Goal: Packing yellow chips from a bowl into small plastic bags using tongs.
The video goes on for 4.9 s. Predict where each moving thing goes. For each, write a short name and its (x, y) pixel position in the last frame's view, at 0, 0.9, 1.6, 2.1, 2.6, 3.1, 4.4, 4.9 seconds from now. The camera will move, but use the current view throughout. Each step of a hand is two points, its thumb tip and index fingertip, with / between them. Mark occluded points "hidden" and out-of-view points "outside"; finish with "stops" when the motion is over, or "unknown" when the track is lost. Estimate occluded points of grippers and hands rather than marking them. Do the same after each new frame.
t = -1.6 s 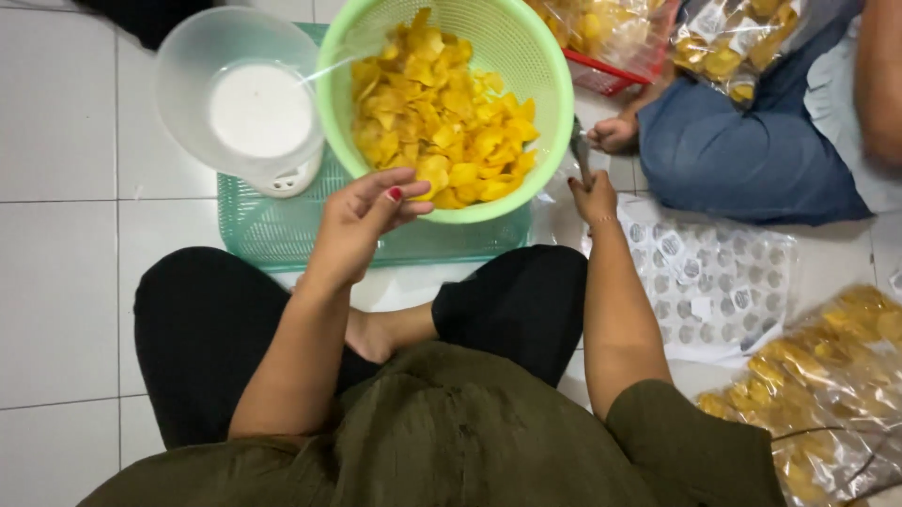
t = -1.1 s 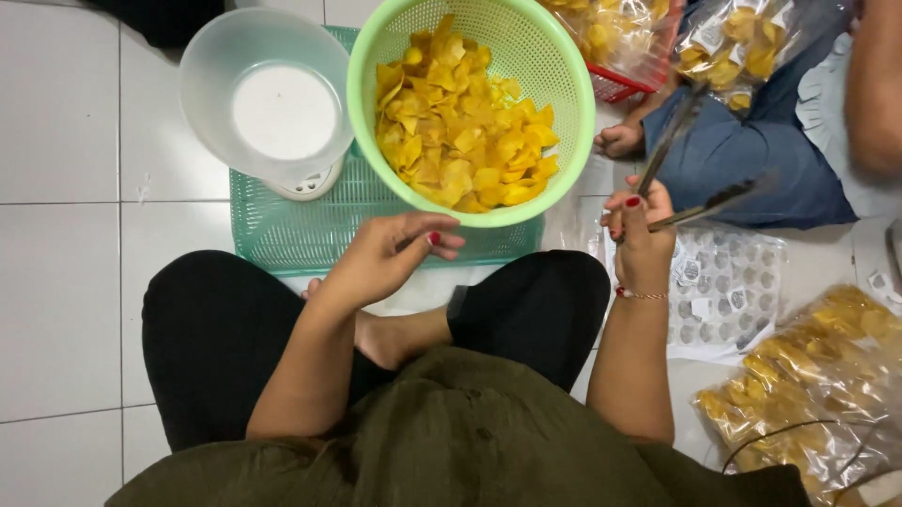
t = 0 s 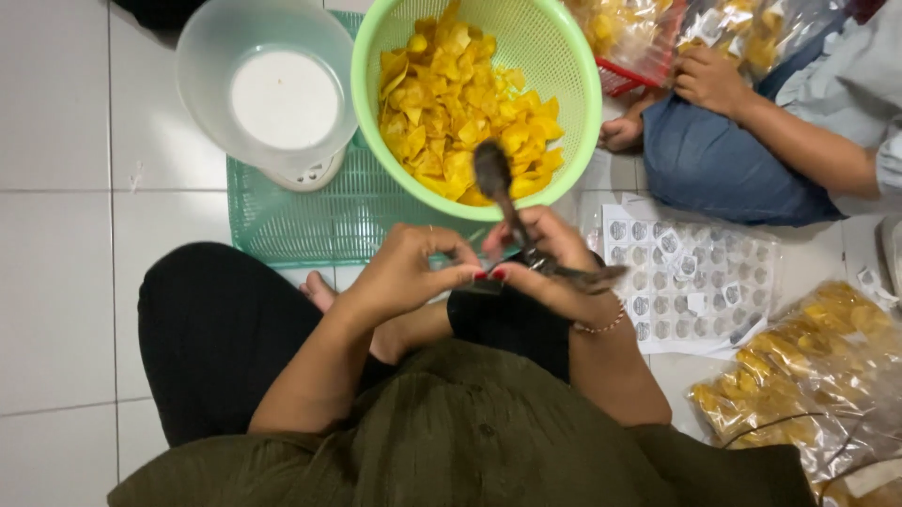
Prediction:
metal tongs: (536, 239) (474, 254) (653, 211) (525, 223) (511, 238) (515, 234) (540, 258) (545, 253)
small clear plastic bag: (479, 276) (481, 276) (517, 248) (435, 286) (319, 289) (357, 303) (354, 237) (373, 230)
left hand: (477, 277)/(476, 271) (487, 272)/(487, 287) (506, 303)/(506, 209) (412, 273)/(362, 166) (421, 274)/(346, 178) (438, 282)/(367, 197) (430, 248)/(410, 169) (404, 237)/(392, 173)
right hand: (489, 272)/(499, 232) (476, 278)/(484, 237) (557, 234)/(579, 205) (472, 275)/(473, 244) (443, 276)/(460, 237) (471, 266)/(474, 250) (502, 305)/(481, 288) (517, 302)/(490, 294)

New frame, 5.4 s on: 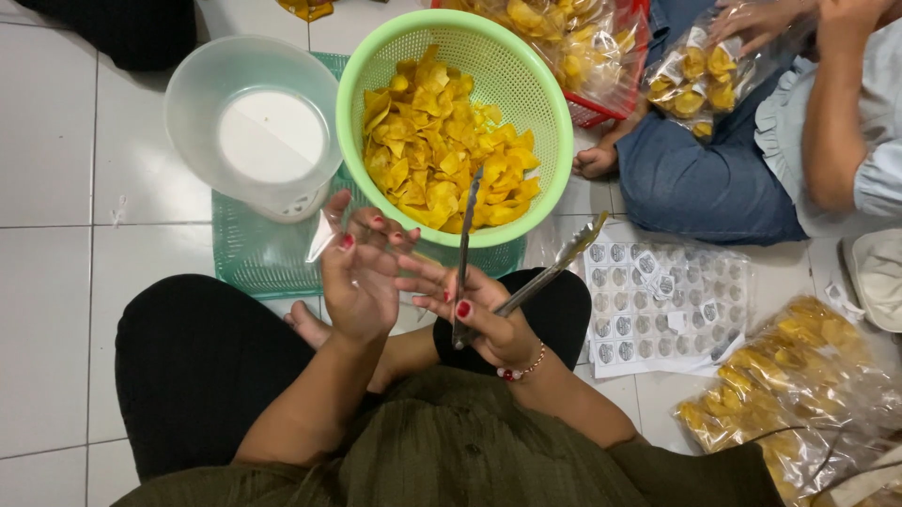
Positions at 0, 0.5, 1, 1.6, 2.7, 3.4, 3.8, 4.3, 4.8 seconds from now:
metal tongs: (496, 272) (519, 251) (524, 252) (550, 276) (516, 261) (465, 141) (476, 173) (479, 197) (494, 180)
small clear plastic bag: (345, 239) (328, 234) (340, 237) (308, 236) (336, 222) (257, 197) (257, 197) (259, 198) (270, 199)
left hand: (348, 240)/(342, 190) (326, 229)/(329, 183) (348, 235)/(353, 192) (321, 228)/(314, 182) (358, 225)/(371, 193) (266, 202)/(283, 167) (264, 200)/(282, 168) (271, 198)/(289, 166) (280, 202)/(298, 172)
right hand: (460, 303)/(449, 297) (453, 279)/(469, 260) (456, 269)/(477, 252) (483, 305)/(486, 288) (478, 306)/(471, 287) (462, 153)/(482, 143) (486, 182)/(489, 168) (493, 218)/(490, 180) (496, 200)/(508, 165)

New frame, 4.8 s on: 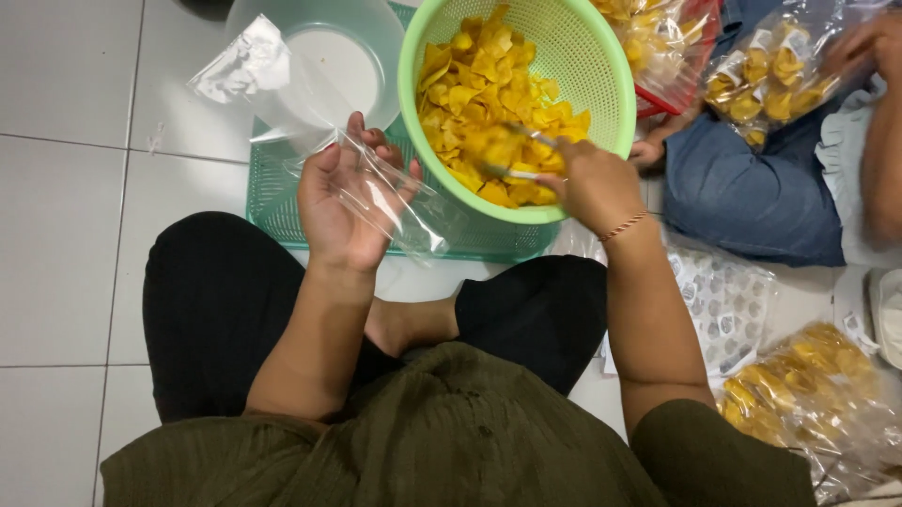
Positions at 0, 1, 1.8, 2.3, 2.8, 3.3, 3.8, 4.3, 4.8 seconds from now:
metal tongs: (543, 158) (567, 175) (546, 204) (583, 189) (584, 246) (484, 237) (501, 229) (546, 187) (535, 179)
small clear plastic bag: (321, 141) (321, 141) (300, 135) (286, 138) (298, 146) (331, 163) (302, 157) (298, 153) (303, 149)
long narrow yellow chip: hidden hidden hidden (490, 147) (459, 211) (386, 191) (301, 148) (302, 149) (309, 147)
left hand: (332, 146)/(354, 117) (335, 145)/(357, 117) (324, 146)/(336, 113) (312, 146)/(322, 112) (325, 152)/(333, 114) (357, 160)/(365, 125) (316, 146)/(322, 110) (315, 146)/(324, 112) (321, 146)/(332, 110)
right hand: (542, 178)/(559, 144) (581, 202)/(588, 179) (566, 220)/(566, 213) (618, 218)/(605, 203) (603, 268)/(595, 243) (498, 261)/(506, 227) (515, 255)/(530, 218) (548, 211)/(563, 180) (545, 203)/(554, 171)

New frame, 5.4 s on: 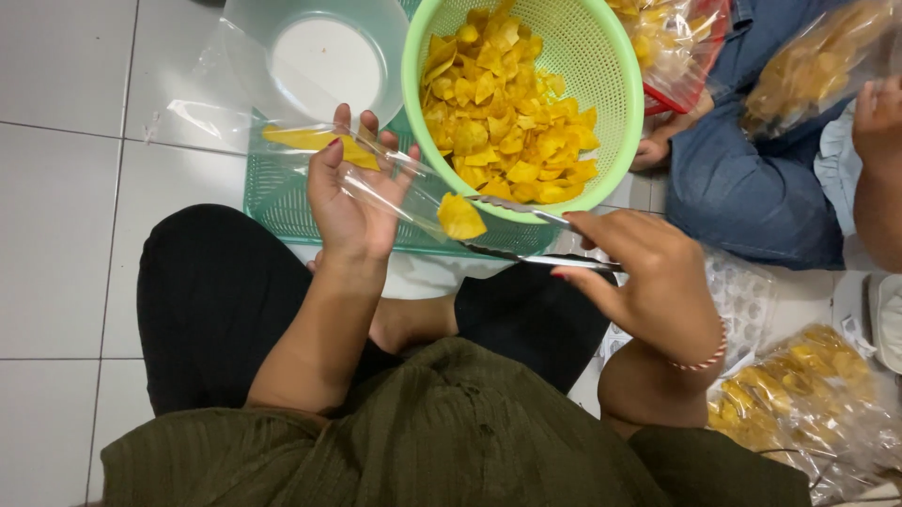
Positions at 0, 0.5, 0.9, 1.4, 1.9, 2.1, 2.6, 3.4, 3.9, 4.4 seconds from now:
metal tongs: (547, 237) (529, 235) (504, 228) (493, 223) (512, 211) (514, 201) (524, 205) (521, 162) (528, 165) (589, 225)
small clear plastic bag: (317, 146) (333, 147) (362, 161) (370, 172) (358, 166) (372, 166) (360, 164) stops
long narrow yellow chip: (320, 144) (336, 147) (338, 143) (318, 141) (300, 138) (317, 156) (292, 134) stops
small oval yellow chip: (459, 217) (415, 191) (419, 186) (396, 173) (385, 169) (400, 174) (365, 160) (350, 157) stops
large round yellow chip: hidden hidden hidden hidden hidden hidden hidden hidden (487, 136) (494, 189)
left hand: (333, 141)/(342, 108) (350, 146)/(361, 115) (381, 161)/(391, 126) (392, 163)/(398, 125) (377, 156)/(380, 114) (392, 165)/(393, 126) (322, 141)/(309, 98) (308, 137)/(312, 105) (312, 137)/(313, 107) (313, 136)/(312, 116)
right hand: (557, 266)/(562, 217) (544, 263)/(550, 221) (522, 251)/(528, 216) (503, 245)/(517, 206) (516, 238)/(542, 192) (518, 224)/(536, 196) (529, 236)/(547, 198) (533, 179)/(546, 176) (544, 185)/(550, 175) (594, 250)/(616, 216)

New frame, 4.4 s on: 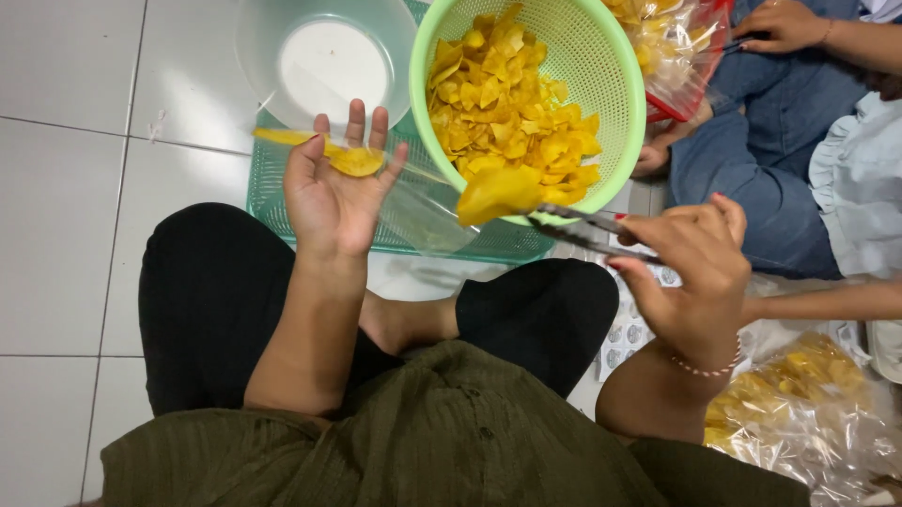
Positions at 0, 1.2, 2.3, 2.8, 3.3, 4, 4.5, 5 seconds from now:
metal tongs: (592, 232) (591, 242) (514, 261) (510, 260) (500, 248) (482, 233) (482, 230) (589, 222)
small clear plastic bag: (361, 166) (366, 176) (373, 179) (369, 178) (381, 174) (398, 163) (415, 172) (398, 181)
long narrow yellow chip: (297, 139) (288, 135) (296, 138) (286, 142) (304, 145) (329, 132) (362, 131) (335, 121)
small oval yellow chip: (357, 161) (357, 159) (384, 170) (379, 167) (383, 157) (411, 153) (422, 152) (377, 135)
large round yellow chip: (499, 194) (394, 191) (419, 208) (417, 211) (425, 191) (426, 169) (429, 167) (383, 142)
left hand: (320, 140)/(319, 120) (320, 144)/(317, 108) (371, 172)/(341, 113) (372, 172)/(332, 114) (375, 170)/(354, 113) (433, 187)/(441, 144) (436, 185)/(456, 159) (383, 156)/(404, 124)
right hand: (597, 257)/(619, 223) (588, 268)/(612, 227) (533, 288)/(534, 263) (525, 286)/(522, 264) (518, 273)/(513, 253) (500, 264)/(495, 245) (502, 261)/(493, 241) (553, 278)/(562, 210)

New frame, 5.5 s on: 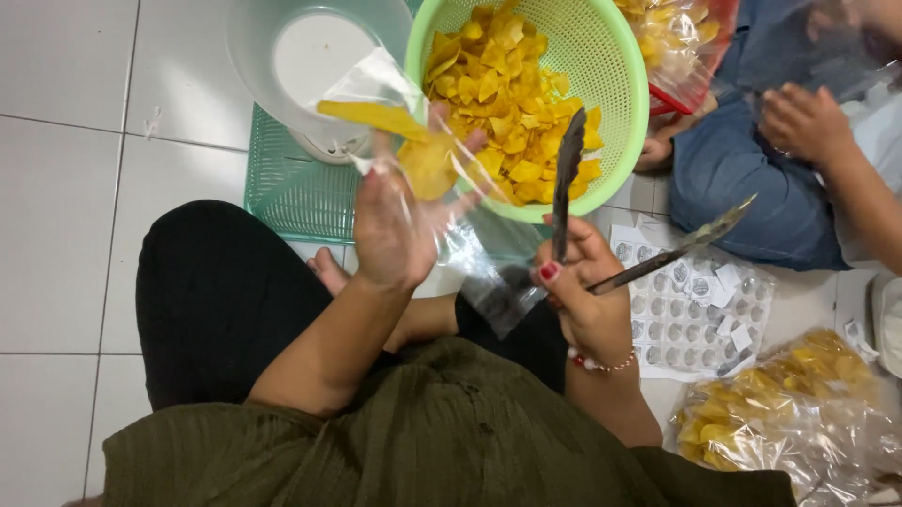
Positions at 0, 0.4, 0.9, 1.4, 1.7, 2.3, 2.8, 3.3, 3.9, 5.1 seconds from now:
metal tongs: (606, 230) (642, 225) (628, 203) (554, 138) (528, 130) (559, 118) (543, 132) (536, 123) (542, 120) (599, 240)
small clear plastic bag: (434, 194) (436, 224) (454, 224) (387, 185) (394, 186) (395, 184) (394, 186) (392, 186) (396, 190) (404, 192)
long narrow yellow chip: (371, 117) (354, 152) (387, 159) (299, 132) (314, 133) (317, 132) (312, 133) (312, 131) (317, 132) (329, 140)
small oval yellow chip: (426, 155) (404, 188) (427, 193) (349, 156) (359, 161) (361, 159) (358, 160) (359, 160) (364, 162) (371, 165)
large round yellow chip: (430, 168) (408, 198) (430, 200) (350, 164) (361, 168) (363, 167) (359, 166) (361, 166) (366, 169) (372, 171)
small yellow chip: hidden hidden hidden hidden hidden hidden hidden hidden (505, 104) (534, 223)
left hand: (369, 161)/(397, 114) (355, 138)/(369, 124) (403, 157)/(405, 143) (310, 125)/(320, 116) (326, 130)/(337, 118) (327, 130)/(344, 114) (325, 130)/(341, 111) (326, 131)/(343, 107) (329, 133)/(347, 112) (338, 141)/(353, 113)
right hand: (541, 262)/(549, 214) (578, 263)/(594, 189) (574, 233)/(597, 157) (538, 179)/(578, 147) (513, 163)/(549, 129) (553, 150)/(584, 131) (549, 160)/(567, 132) (547, 148)/(560, 120) (553, 143)/(560, 119) (597, 271)/(601, 219)

